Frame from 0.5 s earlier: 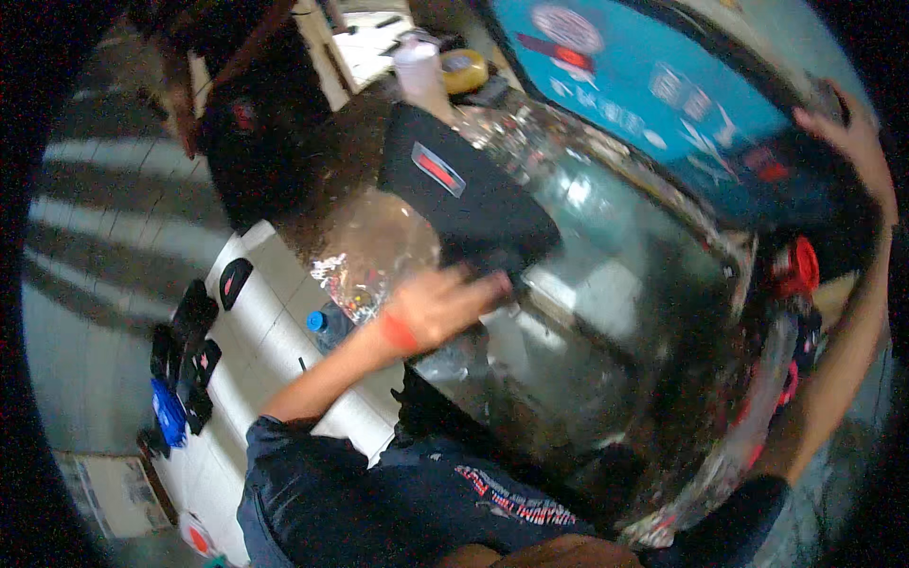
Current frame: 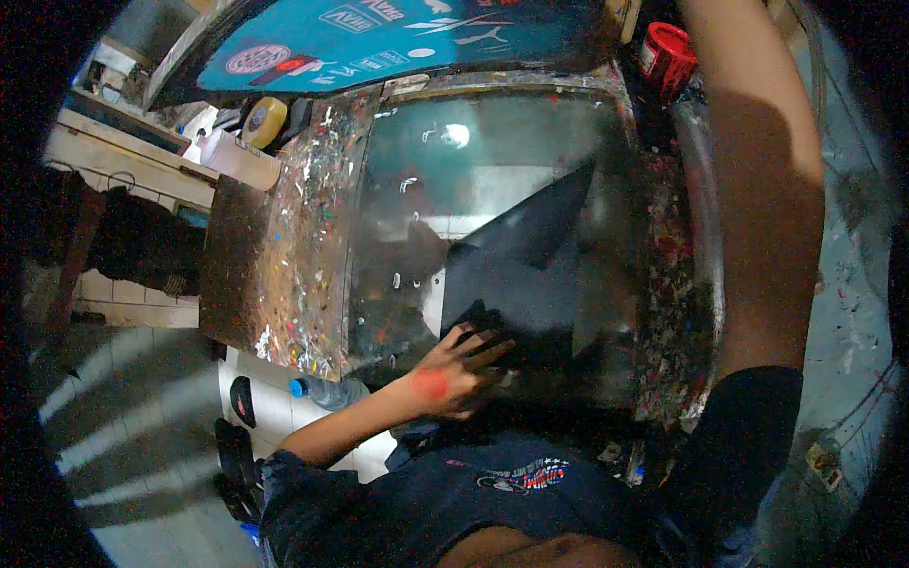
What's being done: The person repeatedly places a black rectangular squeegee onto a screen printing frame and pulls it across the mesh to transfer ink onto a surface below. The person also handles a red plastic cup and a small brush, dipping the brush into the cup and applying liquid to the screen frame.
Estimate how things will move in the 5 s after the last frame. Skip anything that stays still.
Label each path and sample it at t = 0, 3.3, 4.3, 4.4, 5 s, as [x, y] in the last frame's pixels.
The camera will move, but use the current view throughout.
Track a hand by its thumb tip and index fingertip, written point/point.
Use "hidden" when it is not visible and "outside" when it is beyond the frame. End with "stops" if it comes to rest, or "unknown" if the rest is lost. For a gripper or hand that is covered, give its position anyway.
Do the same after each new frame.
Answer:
black fabric panel with red logo: [514, 284] [506, 269] [416, 322] stops
blue mesh screen printing frame: [398, 35] hidden [348, 48] [350, 87] [424, 184]
clear plastic film: [702, 213] [702, 213] [606, 145] [695, 188] [695, 188]
left hand: [493, 381]/[505, 368] [470, 307]/[484, 225] [602, 295]/[590, 171] [504, 250]/[343, 136] [456, 317]/[394, 254]

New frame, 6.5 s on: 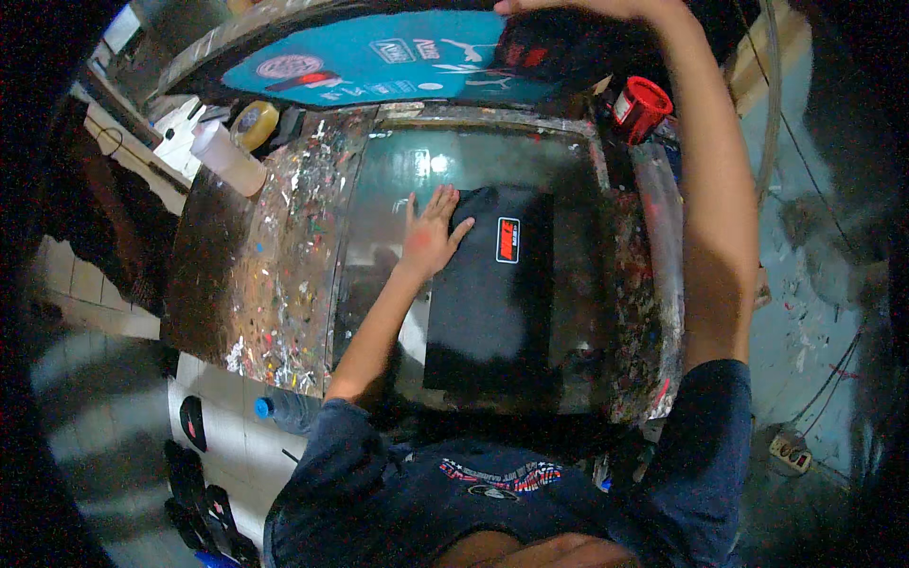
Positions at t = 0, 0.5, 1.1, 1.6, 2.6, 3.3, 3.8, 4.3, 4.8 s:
black fabric panel with red logo: [490, 291] [291, 276] [210, 319] hidden hidden hidden hidden hidden hidden
blue mesh screen printing frame: [398, 57] [428, 44] [392, 189] [417, 212] stops
small wooden squeegee: hidden hidden hidden [512, 277] [528, 229] [518, 190] [503, 293] [503, 295] hidden
left hand: [467, 220]/[455, 192] [228, 258]/[212, 259] [412, 301]/[373, 235] [425, 326]/[403, 278] [425, 331]/[412, 293] [429, 331]/[415, 294] [424, 332]/[410, 298] [423, 326]/[405, 291] [602, 164]/[596, 112]
right hand: [511, 10]/outside [544, 2]/outside [529, 271]/[523, 233] [519, 278]/[518, 261] [532, 235]/[536, 213] [514, 198]/[520, 171] [513, 302]/[505, 284] [501, 319]/[500, 294] [488, 328]/[485, 301]

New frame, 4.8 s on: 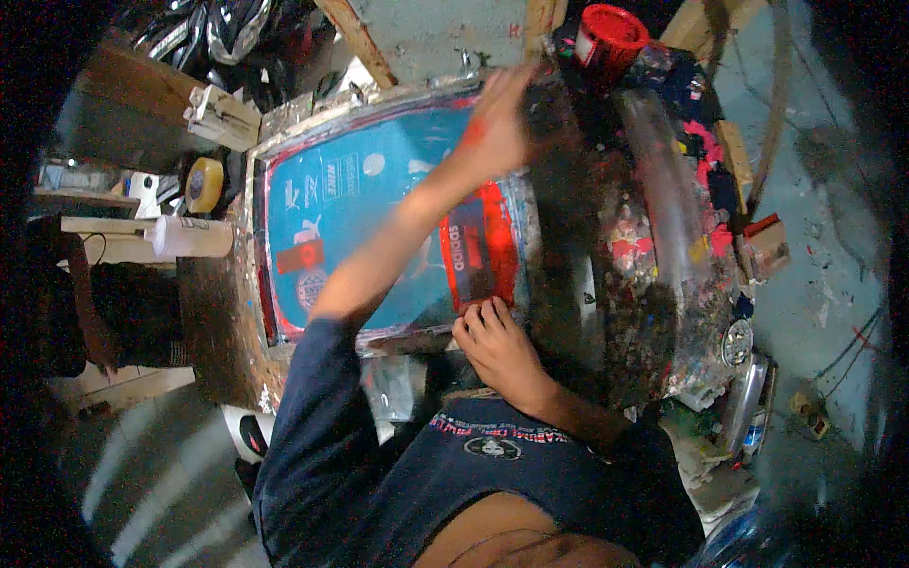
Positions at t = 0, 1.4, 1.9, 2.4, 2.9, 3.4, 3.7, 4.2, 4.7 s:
small wooden squeegee: hidden [478, 325] [483, 284] [417, 260] [324, 284] [314, 280] stops
red plastic ink cup: [608, 43] [369, 299] [376, 300] [367, 306] stops
ink-covered plastic spoon: hidden [385, 318] [392, 321] [382, 325] [375, 319] [369, 313] [351, 303] [369, 286] [355, 283]
left hand: [563, 134]/[540, 70] [403, 327]/[329, 294] [416, 328]/[338, 292] [303, 313]/[280, 291] [280, 229]/[305, 239] [279, 235]/[291, 237] [286, 229]/[296, 221] [294, 227]/[300, 228] [293, 240]/[305, 228]
right hand: [471, 341]/[462, 316] [494, 330]/[479, 308] [472, 307]/[466, 279] [408, 250]/[409, 235] [310, 259]/[346, 237] [369, 315]/[374, 299] [375, 293]/[373, 282] [372, 246]/[370, 226] [356, 214]/[360, 209]

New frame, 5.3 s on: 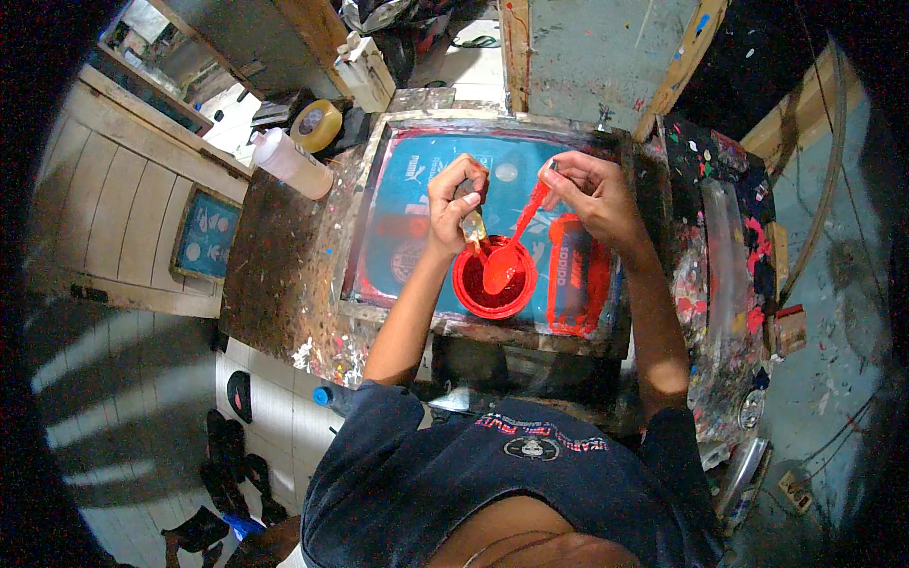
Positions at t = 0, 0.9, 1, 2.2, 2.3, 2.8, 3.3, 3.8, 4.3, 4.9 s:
small wooden squeegee: [474, 231] [466, 234] [466, 234] [404, 259] [405, 260] [424, 251] [464, 234] [466, 231] [458, 219] [443, 231]
ink-covered plastic spoon: [514, 240] [531, 218] [536, 216] hidden hidden hidden [503, 257] stops
small pink rag: hidden hidden hidden hidden hidden [767, 277] [618, 235] [487, 223] [469, 237] [479, 256]
left hand: [476, 200]/[473, 190] [471, 206]/[464, 192] [470, 206]/[463, 192] [384, 212]/[386, 209] [386, 213]/[389, 208] [405, 198]/[408, 197] [438, 182]/[444, 192] [448, 179]/[454, 191] [443, 177]/[452, 192] [413, 186]/[424, 188]
right hand: [545, 176]/[540, 173] [581, 186]/[576, 175] [588, 183]/[583, 172] [762, 291]/[761, 293] [757, 297]/[757, 298] [771, 288]/[775, 280] [631, 231]/[623, 220] [486, 218]/[481, 201] [476, 245]/[467, 222] [488, 280]/[486, 266]

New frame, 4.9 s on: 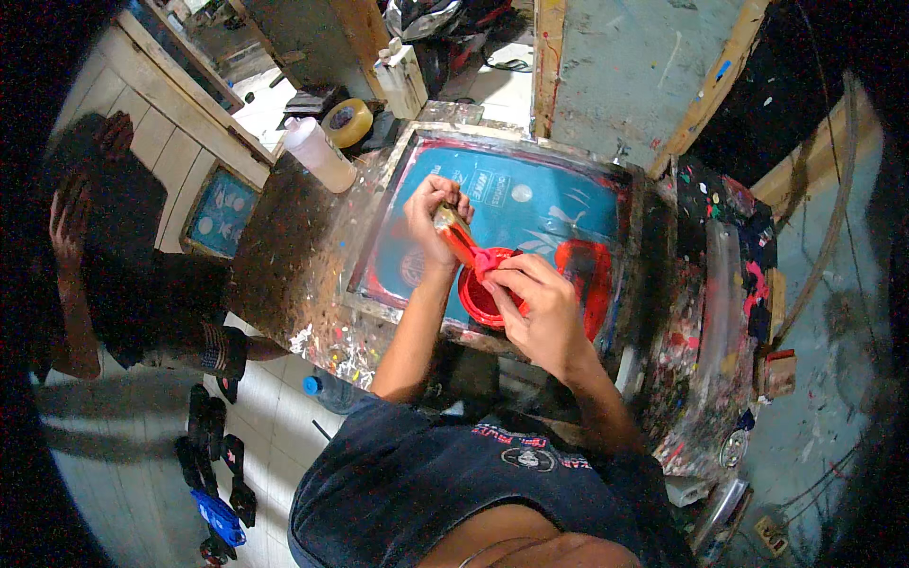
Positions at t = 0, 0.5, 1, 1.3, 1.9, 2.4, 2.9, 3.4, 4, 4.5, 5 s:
small wooden squeegee: [456, 237] [445, 242] [455, 250] [459, 255] [447, 248] [443, 226] [469, 246] [464, 247] [469, 255] [467, 265] [566, 278]
small pink rag: [487, 263] [532, 242] [517, 252] [448, 246] [469, 282] [527, 261] [521, 241] [472, 248] [484, 265] [494, 294] [697, 420]
left hand: [435, 190]/[444, 195] [431, 194]/[437, 203] [443, 204]/[452, 211] [449, 203]/[458, 217] [430, 200]/[443, 210] [417, 199]/[426, 206] [459, 219]/[434, 233] [447, 221]/[420, 237] [454, 229]/[424, 245] [438, 235]/[426, 245] [546, 244]/[539, 243]
right hand: [493, 287]/[492, 273] [550, 244]/[547, 239] [509, 250]/[507, 237] [462, 255]/[455, 238] [491, 304]/[464, 281] [542, 269]/[533, 260] [534, 244]/[530, 229] [500, 264]/[482, 238] [509, 292]/[491, 267] [515, 313]/[496, 294] [691, 420]/[694, 417]

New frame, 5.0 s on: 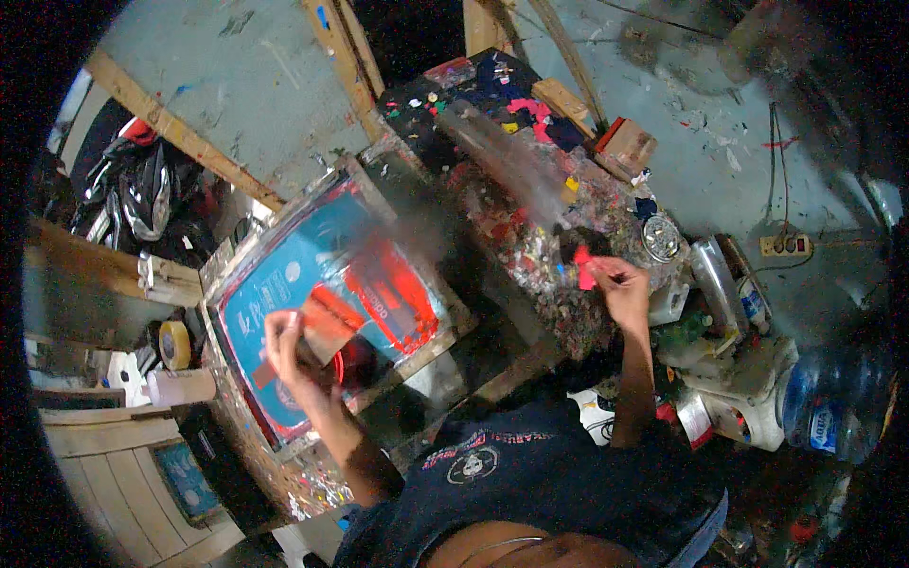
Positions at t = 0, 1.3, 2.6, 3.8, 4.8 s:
small wooden squeegee: [327, 322] [548, 100] [558, 95] stops
red plastic ink cup: [348, 366] [348, 366] [377, 111] [403, 81] [403, 81]
small pink rag: [585, 267] [601, 214] hidden [604, 220] [604, 220]
small dark rag: hidden hidden [599, 224] [449, 250] [391, 282]
left hand: [292, 318]/[293, 319] [541, 96]/[523, 91] [403, 109]/[346, 88] [444, 241]/[460, 246] [397, 280]/[389, 265]
right hand: [590, 267]/[591, 261] [607, 214]/[610, 200] [605, 214]/[609, 208] [463, 260]/[457, 246] [421, 305]/[408, 291]

